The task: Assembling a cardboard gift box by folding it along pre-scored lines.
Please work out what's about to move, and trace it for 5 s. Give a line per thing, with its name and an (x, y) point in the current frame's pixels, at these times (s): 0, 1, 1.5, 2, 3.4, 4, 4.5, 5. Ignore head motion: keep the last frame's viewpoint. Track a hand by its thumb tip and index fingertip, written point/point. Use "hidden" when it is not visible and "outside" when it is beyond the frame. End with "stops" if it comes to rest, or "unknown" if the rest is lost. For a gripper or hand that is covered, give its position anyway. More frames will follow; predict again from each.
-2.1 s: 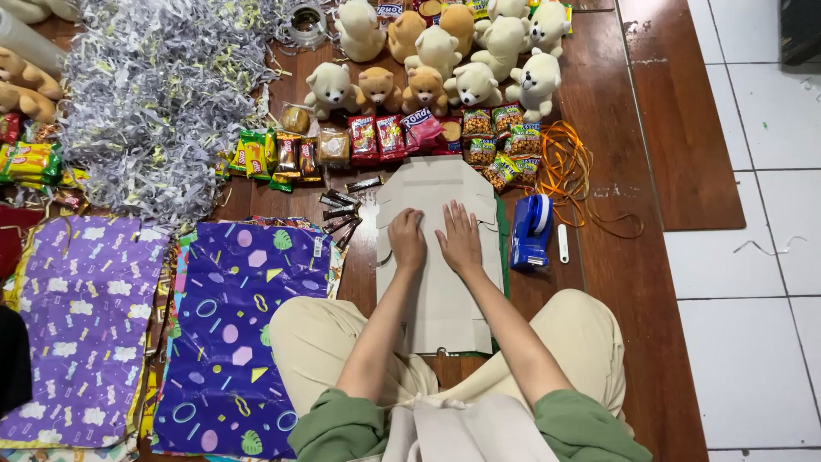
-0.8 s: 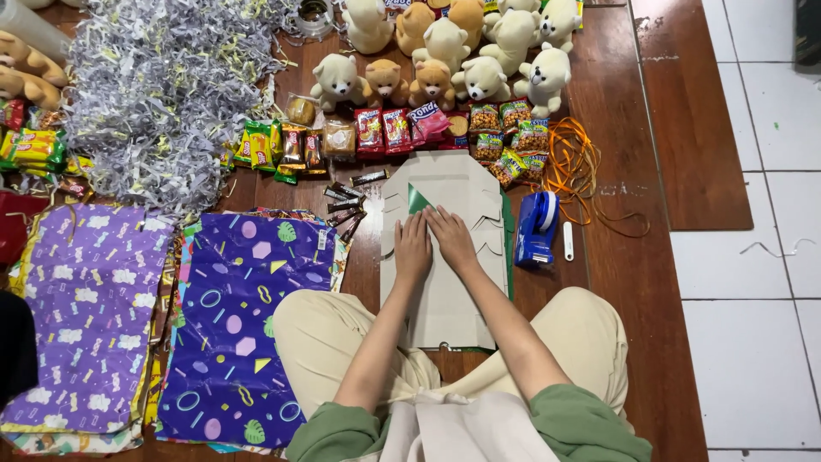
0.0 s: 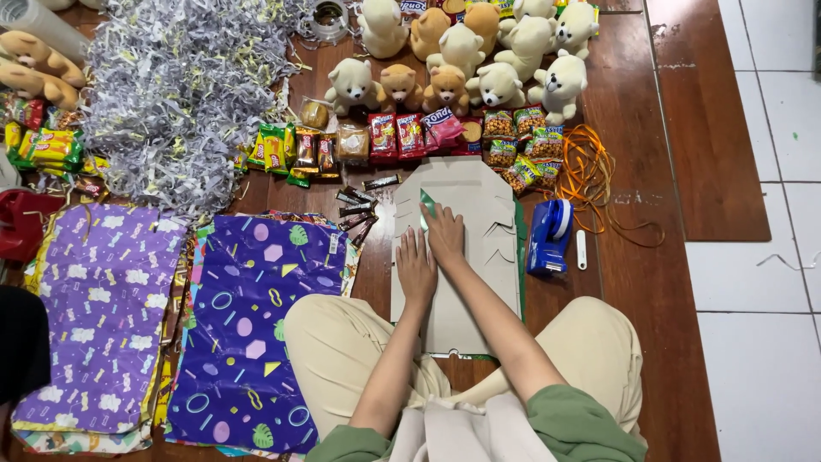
left hand: (432, 251)/(421, 229) (421, 209)/(419, 208) (419, 190)/(406, 191) (419, 188)/(406, 188) (418, 218)/(415, 199) (419, 215)/(420, 195) (417, 223)/(422, 197) (417, 227)/(419, 182)
right hand: (434, 221)/(421, 205) (431, 212)/(426, 193) (419, 201)/(426, 203) (418, 207)/(427, 209) (419, 229)/(427, 229) (432, 234)/(432, 211) stops

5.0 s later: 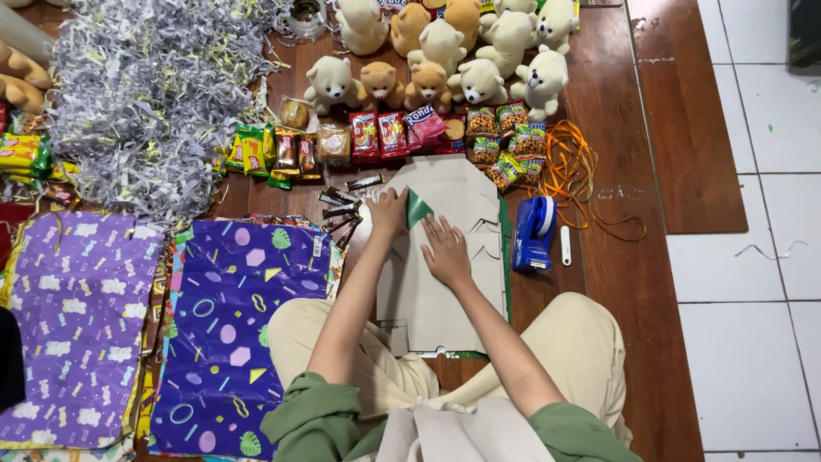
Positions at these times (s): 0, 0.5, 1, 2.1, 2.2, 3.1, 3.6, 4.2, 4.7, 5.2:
left hand: (406, 235)/(407, 190) (404, 239)/(407, 187) (411, 221)/(411, 192) (442, 198)/(445, 186) (442, 200)/(444, 188) (433, 208)/(422, 190) (433, 204)/(424, 187) (430, 205)/(419, 187) (430, 205)/(412, 185) (454, 279)/(440, 251)
right hand: (422, 245)/(421, 220) (420, 247)/(420, 220) (423, 248)/(426, 218) (453, 203)/(445, 190) (454, 202)/(447, 190) (453, 208)/(453, 190) (437, 210)/(432, 189) (447, 204)/(447, 184) (451, 204)/(459, 181) (443, 199)/(437, 186)

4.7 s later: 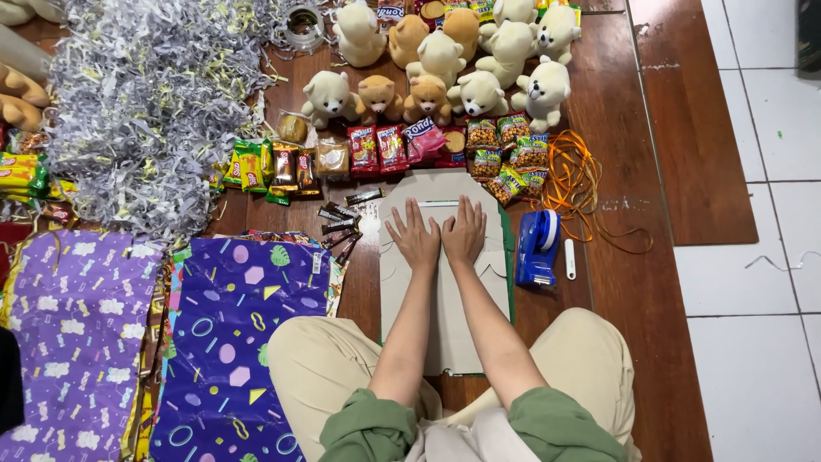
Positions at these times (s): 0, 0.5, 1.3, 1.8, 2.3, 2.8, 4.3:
flat cardboard gift box with green floral print: (444, 271) (446, 275) (445, 288) (443, 302) (442, 312) stops
left hand: (431, 219)/(413, 198) (457, 293)/(442, 266) (467, 319)/(449, 289) (403, 307)/(398, 294) (407, 291)/(405, 276) (441, 286)/(436, 261) (437, 287)/(434, 264)
right hand: (453, 218)/(461, 195) (445, 212)/(439, 199) (438, 204)/(440, 203) (444, 332)/(434, 323) (439, 359)/(435, 338) (450, 284)/(447, 262) (444, 287)/(439, 265)

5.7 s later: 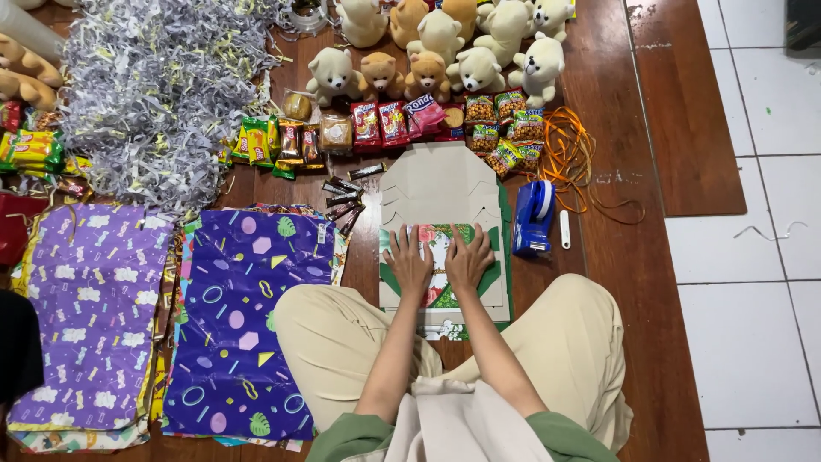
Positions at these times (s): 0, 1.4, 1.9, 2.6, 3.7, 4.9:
left hand: (425, 244)/(416, 225) (434, 247)/(431, 222) (441, 248)/(446, 226) (429, 238)/(417, 228) (432, 241)/(416, 223) (404, 311)/(406, 263)
right hand: (454, 240)/(451, 225) (460, 245)/(452, 226) (448, 249)/(448, 224) (466, 246)/(458, 225) (468, 244)/(462, 225) (440, 322)/(434, 266)

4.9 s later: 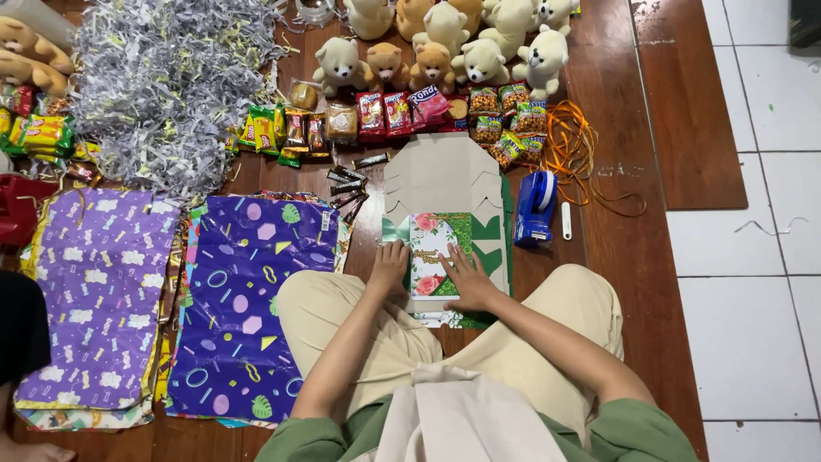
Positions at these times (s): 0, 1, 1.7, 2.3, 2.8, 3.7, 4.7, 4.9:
flat cardboard gift box with green floral print: (443, 262) (445, 262) (445, 262) (445, 246) stops
left hand: (405, 300)/(409, 252) (423, 259)/(413, 265) (452, 293)/(465, 286) (444, 308)/(470, 287) (457, 299)/(459, 296) (444, 216)/(442, 201) (442, 215)/(438, 201) (441, 215)/(424, 199)
right hand: (442, 310)/(436, 254) (461, 261)/(448, 256) (465, 246)/(448, 237) (449, 222)/(439, 214) (431, 253)/(432, 228) (447, 214)/(439, 202) (457, 216)/(450, 199) (457, 216)/(449, 198)

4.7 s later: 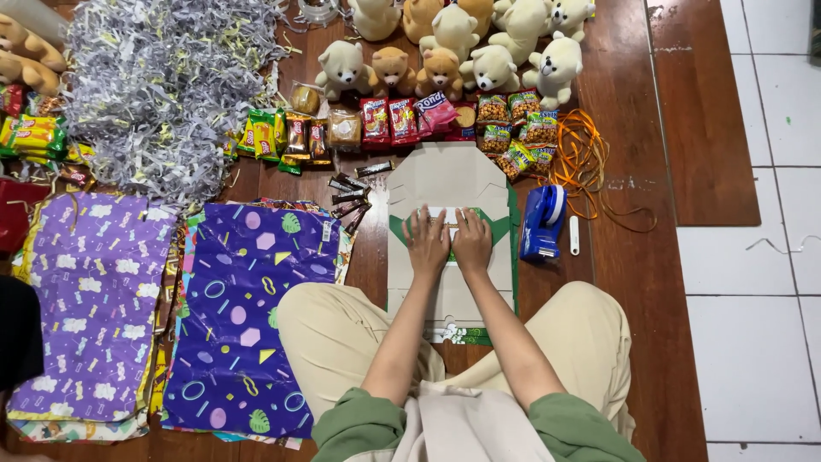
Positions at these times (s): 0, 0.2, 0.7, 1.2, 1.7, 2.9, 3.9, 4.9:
flat cardboard gift box with green floral print: (449, 257) (448, 258) (449, 258) (450, 256) (449, 256) (450, 256) (449, 242) (448, 237)
left hand: (447, 226)/(444, 211) (446, 226)/(429, 208) (446, 226)/(432, 206) (446, 222)/(435, 205) (437, 221)/(428, 209) (433, 233)/(415, 209) (409, 312)/(385, 281) (407, 261)/(384, 248)
right hand: (462, 227)/(455, 209) (463, 227)/(455, 208) (450, 225)/(440, 212) (468, 226)/(464, 206) (457, 218)/(469, 207) (468, 223)/(468, 204) (442, 214)/(451, 191) (419, 282)/(424, 259)

